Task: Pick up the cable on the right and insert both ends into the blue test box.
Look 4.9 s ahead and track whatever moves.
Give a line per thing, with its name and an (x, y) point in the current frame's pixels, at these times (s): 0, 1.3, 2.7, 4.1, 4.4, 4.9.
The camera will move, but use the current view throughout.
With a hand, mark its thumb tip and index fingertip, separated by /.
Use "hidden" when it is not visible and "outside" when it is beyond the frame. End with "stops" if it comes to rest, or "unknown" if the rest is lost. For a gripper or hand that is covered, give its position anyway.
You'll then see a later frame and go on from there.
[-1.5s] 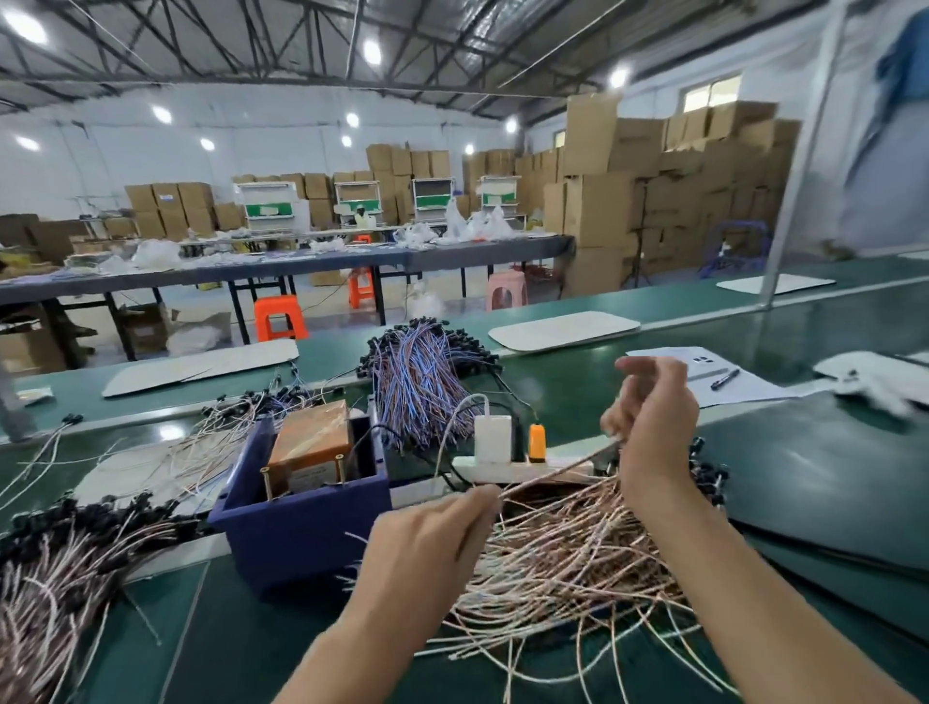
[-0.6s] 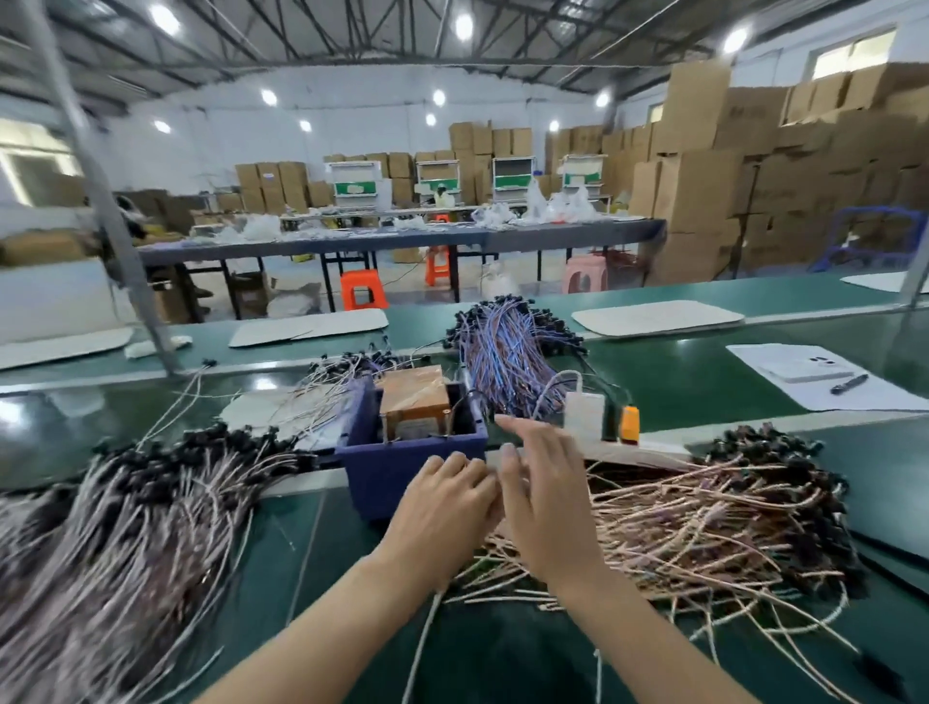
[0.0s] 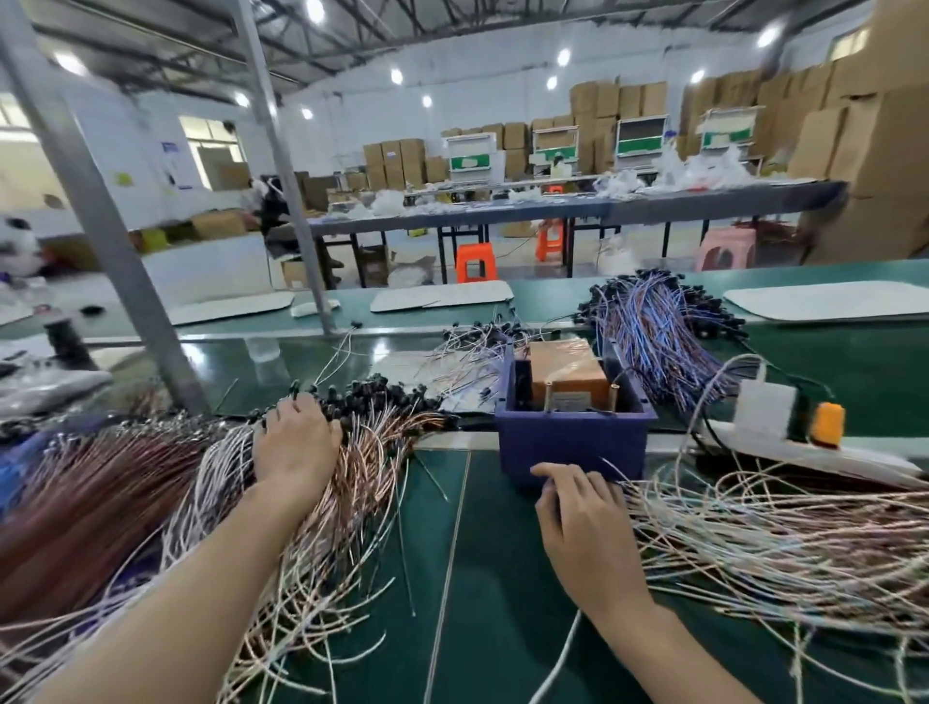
white and brown cable with black socket: hidden (596, 531) (556, 474) (594, 450) stops
left hand: (333, 418)/(307, 412) (657, 554)/(659, 546) (380, 471)/(334, 434) (494, 455)/(513, 449) (477, 422)/(471, 401) (521, 425)/(521, 416)
right hand: (546, 496)/(536, 475) (676, 455)/(675, 481) (587, 481)/(582, 495) (627, 472)/(615, 484) (627, 472)/(615, 485) (623, 468)/(613, 478)

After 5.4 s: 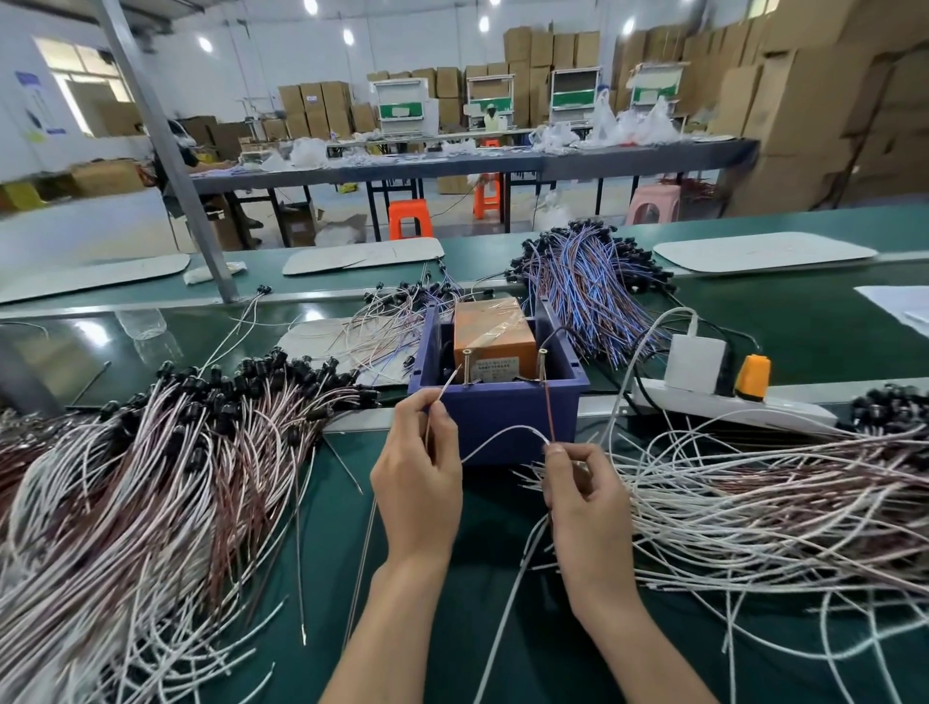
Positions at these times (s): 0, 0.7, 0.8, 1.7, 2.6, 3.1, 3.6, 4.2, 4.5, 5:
white and brown cable with black socket: (515, 428) (519, 429) (519, 429) (516, 428) (509, 476) (671, 487) (822, 441) hidden hidden hidden
left hand: (437, 407)/(439, 399) (437, 408)/(437, 399) (435, 408)/(437, 401) (397, 407)/(402, 398) (610, 478)/(628, 432) (623, 491)/(621, 484) (693, 461)/(685, 451) (798, 482)/(778, 458) outside outside
right hand: (551, 445)/(542, 460) (553, 445)/(539, 459) (553, 445)/(539, 459) (551, 446)/(541, 461) (622, 427)/(601, 430) (833, 426)/(836, 442) outside outside outside outside

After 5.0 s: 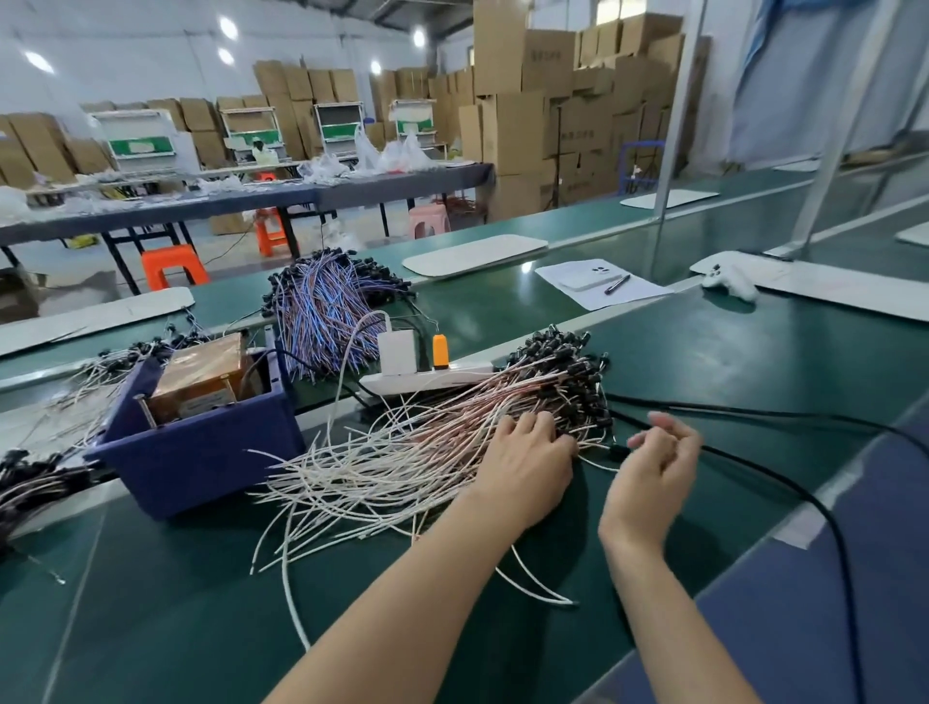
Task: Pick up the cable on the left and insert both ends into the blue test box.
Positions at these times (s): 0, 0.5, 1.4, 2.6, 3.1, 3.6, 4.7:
white and brown cable with black socket: (592, 459) (562, 455) hidden hidden hidden hidden hidden
white and brown cable with black socket: hidden hidden hidden hidden outside (196, 528) (131, 500)
left hand: (567, 452)/(563, 441) (509, 529)/(496, 525) (194, 470)/(211, 462) outside (108, 449)/(117, 419) (257, 511)/(279, 493) (153, 524)/(173, 496)
right hand: (659, 437)/(648, 418) (601, 435)/(580, 437) (310, 469)/(290, 459) (162, 545)/(132, 552) (220, 450)/(161, 466) (314, 420)/(298, 410) (167, 562)/(159, 494)

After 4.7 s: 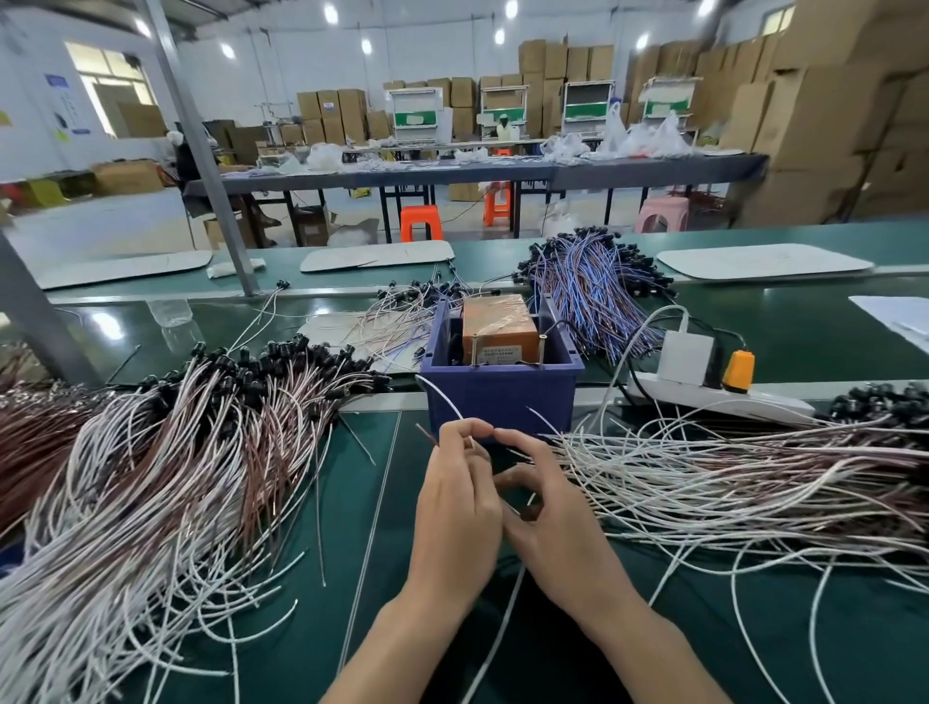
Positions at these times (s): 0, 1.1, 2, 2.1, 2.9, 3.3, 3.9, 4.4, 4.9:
white and brown cable with black socket: (464, 428) (488, 438) (513, 407) (513, 432) (513, 456) (515, 457) (513, 464) (513, 465) (521, 448)
left hand: (474, 456)/(498, 438) (433, 418)/(453, 409) (431, 432)/(418, 410) (411, 428)/(402, 423) (404, 397)/(417, 413) (419, 393)/(430, 401) (421, 396)/(436, 409) (422, 398)/(437, 411) (405, 413)/(376, 380)
right hand: (478, 495)/(488, 432) (517, 460)/(515, 465) (561, 443)/(556, 448) (558, 444)/(551, 450) (563, 409)/(563, 402) (560, 408)/(555, 408) (560, 408)/(553, 413) (558, 409)/(551, 412) (556, 408)/(548, 407)

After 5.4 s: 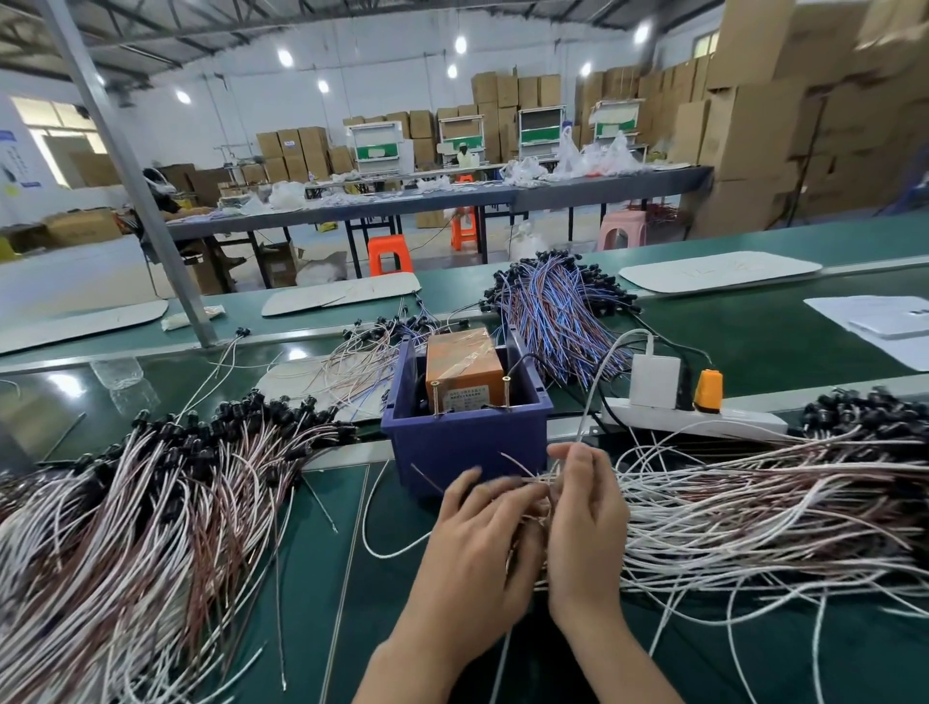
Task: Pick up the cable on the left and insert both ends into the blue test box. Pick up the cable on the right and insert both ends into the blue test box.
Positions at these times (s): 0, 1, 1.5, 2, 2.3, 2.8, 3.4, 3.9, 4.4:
white and brown cable with black socket: (486, 508) (558, 442) (656, 444) hidden hidden hidden hidden hidden hidden
white and brown cable with black socket: hidden hidden hidden hidden hidden hidden (316, 477) (525, 503) (502, 532)
left hand: (532, 526)/(548, 492) (522, 469)/(534, 460) (750, 398)/(728, 387) (400, 473)/(419, 453) (313, 520)/(296, 497) (312, 524)/(294, 506) (348, 488)/(335, 445) (535, 565)/(539, 521) (485, 538)/(482, 537)
right hand: (582, 444)/(548, 454) (703, 464)/(731, 426) unknown

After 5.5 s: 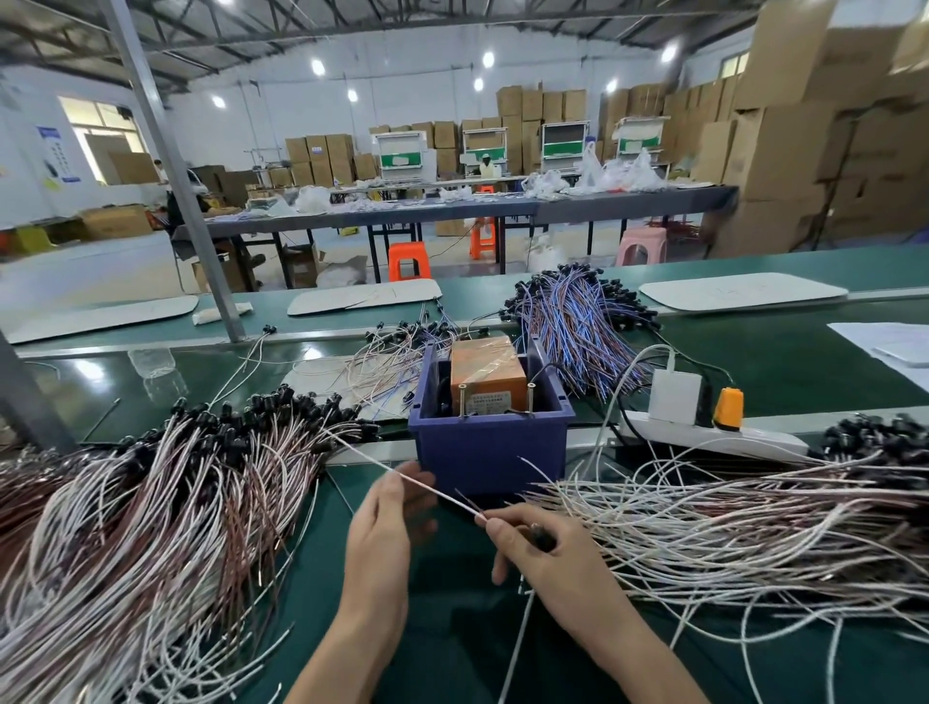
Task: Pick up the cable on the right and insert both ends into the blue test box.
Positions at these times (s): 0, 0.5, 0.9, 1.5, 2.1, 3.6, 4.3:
white and brown cable with black socket: (457, 502) (506, 569) (511, 564) (509, 569) (508, 570) (477, 516) (513, 501)
left hand: (391, 475)/(425, 468) (395, 486)/(403, 455) (436, 504)/(436, 457) (424, 507)/(445, 488) (429, 508)/(448, 489) (524, 549)/(537, 520) (530, 507)/(539, 497)
right hand: (487, 517)/(473, 516) (542, 477)/(525, 471) (577, 461)/(576, 463) (553, 456)/(553, 462) (549, 453)/(549, 460) (545, 479)/(519, 464) (713, 459)/(767, 433)

